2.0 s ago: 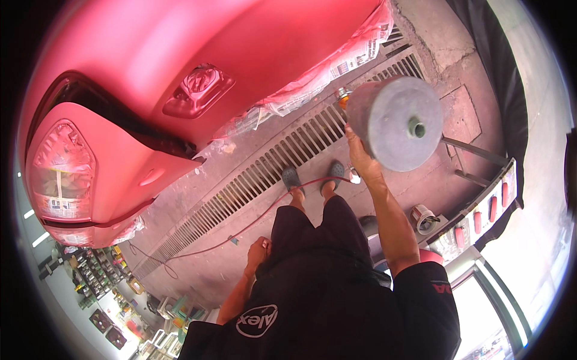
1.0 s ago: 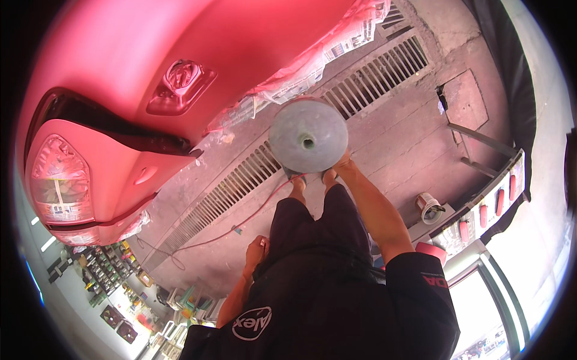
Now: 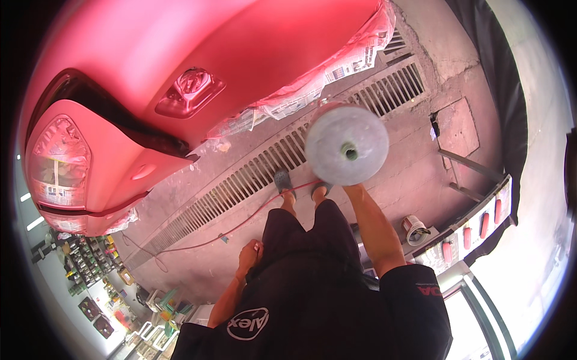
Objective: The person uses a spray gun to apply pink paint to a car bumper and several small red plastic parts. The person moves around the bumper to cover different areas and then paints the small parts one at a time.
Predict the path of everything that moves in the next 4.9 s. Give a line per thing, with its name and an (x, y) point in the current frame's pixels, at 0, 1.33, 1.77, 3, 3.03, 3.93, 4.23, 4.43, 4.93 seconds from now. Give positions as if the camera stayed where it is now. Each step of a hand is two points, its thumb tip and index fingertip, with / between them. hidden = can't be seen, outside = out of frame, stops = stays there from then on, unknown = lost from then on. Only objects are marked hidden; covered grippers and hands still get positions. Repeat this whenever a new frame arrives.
orange spray gun with gray cup: (346, 146) (440, 269) (471, 277) (482, 351) (480, 352) (443, 323) (438, 307) (440, 302) (438, 298)
red air hose: (252, 215) hidden hidden (412, 183) (417, 186) (398, 220) (394, 220) (389, 216) (356, 177)
left hand: (262, 244)/(260, 245) (250, 58)/(225, 21) (293, 207)/(313, 189) (481, 109)/(466, 105) (490, 118)/(476, 112) (448, 209)/(446, 206) (433, 203)/(432, 199) (424, 167)/(422, 162) (396, 122)/(391, 117)
right hand: (332, 150)/(332, 142) (396, 289)/(380, 243) (449, 282)/(434, 243) (481, 346)/(477, 335) (479, 347)/(475, 335) (449, 313)/(441, 300) (443, 300)/(434, 290) stops

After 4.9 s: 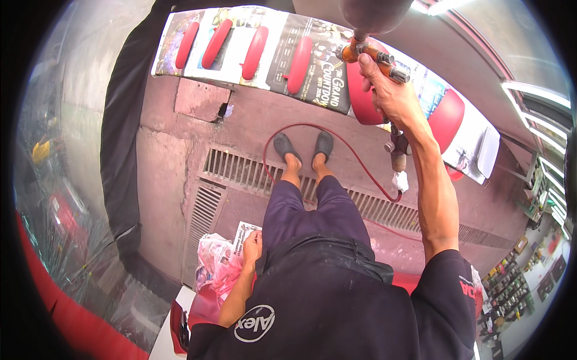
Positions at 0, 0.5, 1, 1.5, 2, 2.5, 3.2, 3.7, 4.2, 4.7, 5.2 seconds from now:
orange spray gun with gray cup: (368, 47) (364, 74) (386, 61) (410, 70) (362, 65) (265, 34) (264, 8) (246, 44) (253, 160) (241, 244) (235, 257)
red car door handle: (299, 65) (299, 65) (299, 65) (299, 65) (299, 65) (299, 65) (299, 65) (299, 65) (299, 65) (307, 64) (281, 95)
left hand: (259, 232)/(259, 230) (264, 221)/(263, 220) (265, 222)/(265, 221) (246, 181)/(246, 177) (176, 140)/(178, 140) (155, 122)/(157, 123) (138, 113)/(139, 116) (144, 94)/(144, 96) (199, 93)/(206, 91) (296, 78)/(297, 75) (263, 90)/(269, 92)
right hand: (362, 57)/(360, 60) (353, 101)/(353, 94) (366, 95)/(366, 90) (374, 99)/(371, 99) (312, 74)/(310, 92) (225, 52)/(235, 73) (232, 35)/(240, 49) (214, 66)/(225, 81) (226, 142)/(236, 148) (228, 215)/(238, 209) (213, 236)/(230, 218)

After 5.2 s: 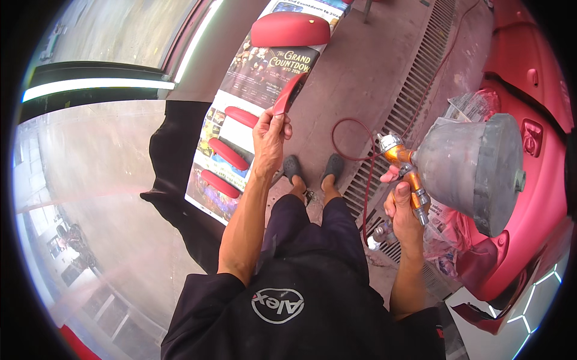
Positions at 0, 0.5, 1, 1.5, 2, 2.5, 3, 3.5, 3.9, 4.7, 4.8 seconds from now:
orange spray gun with gray cup: (431, 171) (429, 138) (409, 164) (433, 138) (425, 146) (393, 184) (442, 157) (433, 157) (439, 135) (396, 158) (402, 147)
red car door handle: (288, 94) (330, 126) (341, 127) (337, 141) (331, 144) (328, 144) (323, 159) (325, 170) (336, 180) (328, 172) (327, 173)
left hand: (280, 112)/(284, 109) (308, 145)/(316, 144) (319, 148)/(326, 148) (319, 160)/(324, 155) (312, 164)/(317, 159) (315, 161)/(321, 156) (303, 175)/(308, 167) (299, 183)/(302, 180) (296, 194)/(309, 188) (291, 190)/(301, 182) (288, 190)/(300, 183)
right hand: (402, 183)/(392, 167) (404, 167)/(393, 166) (394, 195)/(377, 192) (412, 170)/(400, 176) (404, 180)/(394, 181) (377, 221)/(364, 217) (420, 192)/(406, 193) (419, 193)/(404, 198) (431, 165)/(415, 174) (393, 199)/(389, 208) (398, 186)/(395, 198)

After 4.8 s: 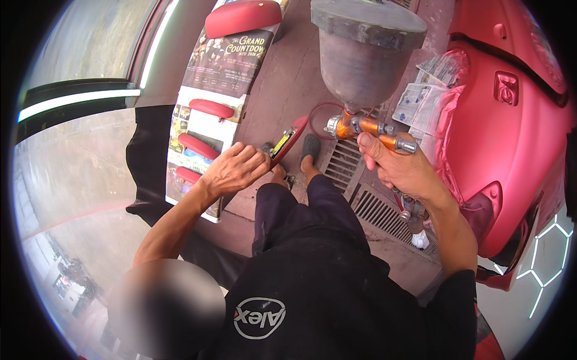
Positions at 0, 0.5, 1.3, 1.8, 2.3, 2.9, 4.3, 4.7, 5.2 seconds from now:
orange spray gun with gray cup: (359, 97) (362, 90) (327, 116) (333, 117) (354, 120) (375, 124) (392, 149) (363, 112) (391, 98)
red car door handle: (289, 140) (285, 149) (290, 122) (284, 106) (283, 110) (281, 118) (225, 188) (229, 186) (250, 117)
left hand: (257, 168)/(266, 158) (252, 173)/(261, 164) (280, 145)/(280, 138) (282, 120)/(279, 119) (279, 120)/(281, 123) (268, 136)/(273, 132) (207, 204)/(224, 203) (207, 200)/(220, 200) (243, 144)/(241, 139)
right hand: (361, 136)/(363, 152) (369, 119)/(361, 141) (336, 154)/(332, 150) (331, 158)/(327, 150) (340, 161)/(339, 155) (354, 163)/(351, 158) (399, 200)/(352, 197) (366, 158)/(347, 169) (372, 139)/(357, 134)

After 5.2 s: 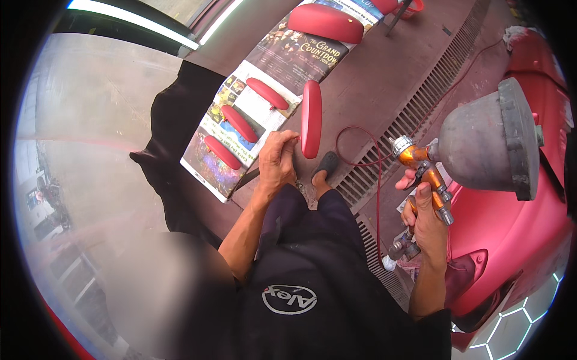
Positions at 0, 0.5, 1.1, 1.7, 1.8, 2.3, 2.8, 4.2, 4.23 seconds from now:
orange spray gun with gray cup: (446, 155) (390, 142) (404, 106) (354, 133) (361, 119) (451, 128) (464, 170) (429, 161) (428, 161)
red car door handle: (311, 119) (321, 105) (329, 129) (323, 130) (325, 128) (303, 69) (290, 51) (290, 58) (290, 58)
red car door handle: (267, 94) (267, 94) (267, 94) (267, 94) (267, 94) (267, 94) (267, 94) (284, 98) (290, 100)
left hand: (293, 140)/(295, 135) (310, 123)/(312, 118) (307, 150)/(315, 140) (311, 150)/(310, 144) (309, 155)/(310, 147) (306, 88)/(305, 84) (298, 65)/(296, 64) (284, 113)/(283, 110) (289, 115)/(289, 114)
right hand: (425, 181)/(407, 172) (376, 174)/(375, 173) (390, 141)/(386, 143) (358, 164)/(353, 164) (362, 152)/(358, 153) (434, 143)/(423, 142) (447, 177)/(437, 178) (408, 175)/(400, 173) (404, 177)/(398, 175)

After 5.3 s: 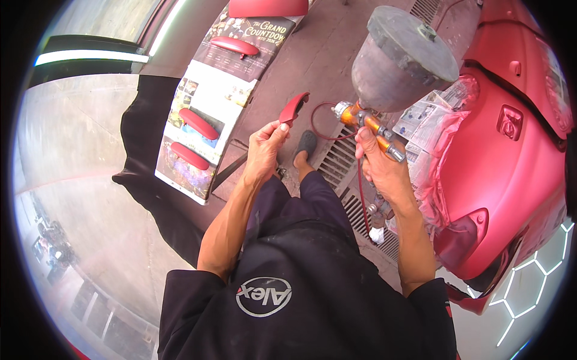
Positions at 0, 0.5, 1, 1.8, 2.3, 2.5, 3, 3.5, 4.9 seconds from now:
orange spray gun with gray cup: (379, 94) (345, 117) (354, 106) (338, 100) (325, 114) (338, 95) (337, 90) (347, 104) (356, 97)
red car door handle: (293, 107) (289, 82) (300, 99) (300, 107) (299, 116) (298, 109) (299, 119) (293, 119) (278, 143)
left hand: (286, 126)/(291, 125) (292, 117)/(292, 115) (289, 114)/(288, 113) (289, 127)/(290, 123) (287, 125)/(287, 122) (286, 130)/(286, 126) (282, 143)/(286, 135) (278, 136)/(279, 131) (260, 163)/(262, 156)
right hand: (363, 129)/(355, 135) (345, 158)/(348, 155) (343, 145)/(344, 139) (332, 140)/(331, 134) (326, 147)/(325, 144) (333, 131)/(330, 132) (336, 119)/(339, 132) (341, 140)/(340, 149) (358, 123)/(350, 141)

